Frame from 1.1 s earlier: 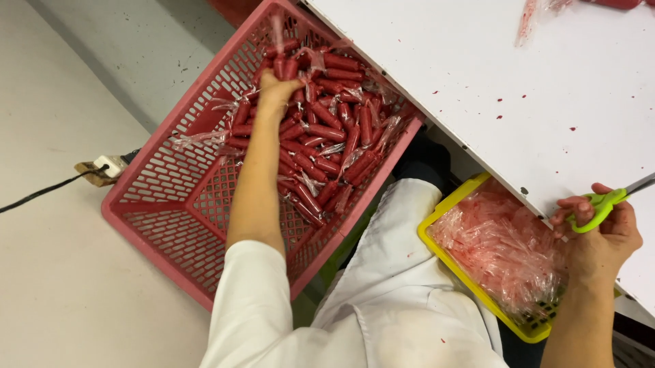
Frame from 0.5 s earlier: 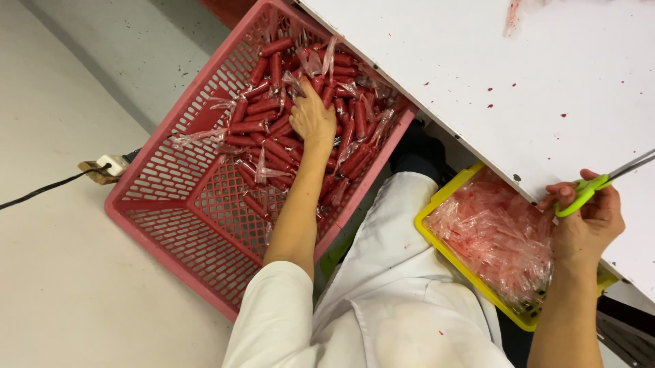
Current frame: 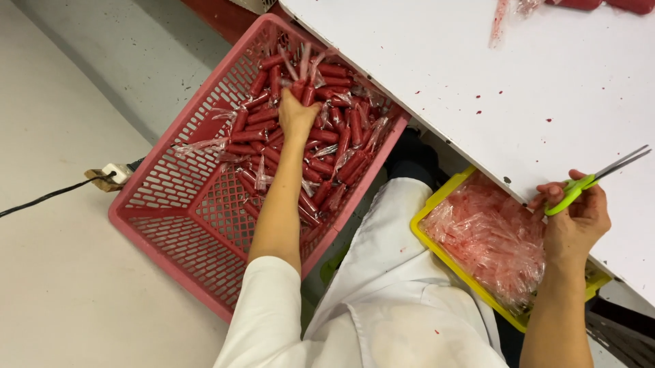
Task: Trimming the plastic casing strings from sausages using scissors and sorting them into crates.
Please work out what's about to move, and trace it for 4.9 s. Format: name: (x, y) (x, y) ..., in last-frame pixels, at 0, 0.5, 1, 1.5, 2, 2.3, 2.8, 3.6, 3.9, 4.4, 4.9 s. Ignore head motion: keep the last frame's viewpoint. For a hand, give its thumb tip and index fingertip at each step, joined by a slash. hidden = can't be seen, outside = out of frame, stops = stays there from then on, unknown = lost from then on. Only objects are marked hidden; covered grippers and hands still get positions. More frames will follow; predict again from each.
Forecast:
green-handled scissors: (584, 183) (484, 248) (506, 292) (497, 293) (504, 296) (518, 301) (509, 298) (503, 293) stops
bunch of red sausages: (303, 93) (343, 131) (498, 252) (494, 254) (477, 248) (480, 250) (480, 251) (469, 256) (465, 254) (459, 255) (460, 252)
left hand: (321, 105)/(294, 89) (353, 135)/(343, 110) (524, 277)/(530, 249) (518, 277)/(524, 255) (502, 256)/(509, 244) (504, 259)/(510, 251) (508, 259)/(514, 252) (493, 270)/(503, 255) (487, 267)/(497, 253) (479, 266)/(489, 251) (480, 261)/(487, 246)
right hand: (555, 182)/(568, 177) (475, 269)/(487, 234) (489, 307)/(507, 281) (486, 308)/(498, 283) (495, 317)/(499, 288) (512, 324)/(513, 294) (496, 316)/(507, 289) (492, 312)/(503, 284) stops

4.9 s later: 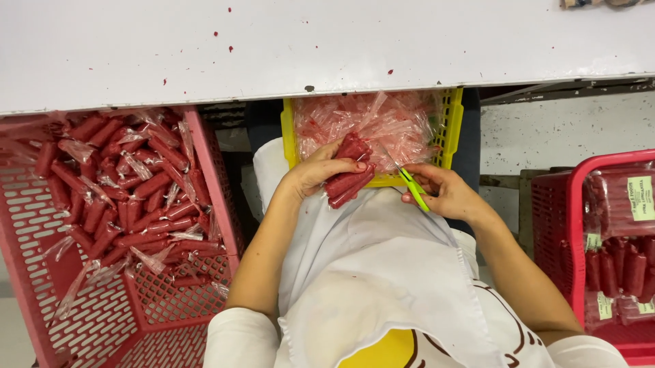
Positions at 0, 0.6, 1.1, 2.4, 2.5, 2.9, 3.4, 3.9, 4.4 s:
green-handled scissors: (405, 177) (406, 174) (431, 171) outside outside outside outside outside (496, 266)
bunch of red sausages: (350, 170) (359, 175) (364, 165) outside stops
left hand: (362, 170)/(363, 146) (377, 181)/(379, 156) (390, 159)/(381, 140) (401, 167)/(408, 147) (395, 169)/(401, 148) (322, 146)/(322, 129) (332, 162)/(336, 142) (543, 207)/(566, 206) (547, 208)/(574, 234)
right hand: (406, 200)/(400, 168) (402, 197)/(398, 163) (422, 190)/(428, 156) outside outside outside outside (649, 336)/outside (485, 269)/(487, 255)

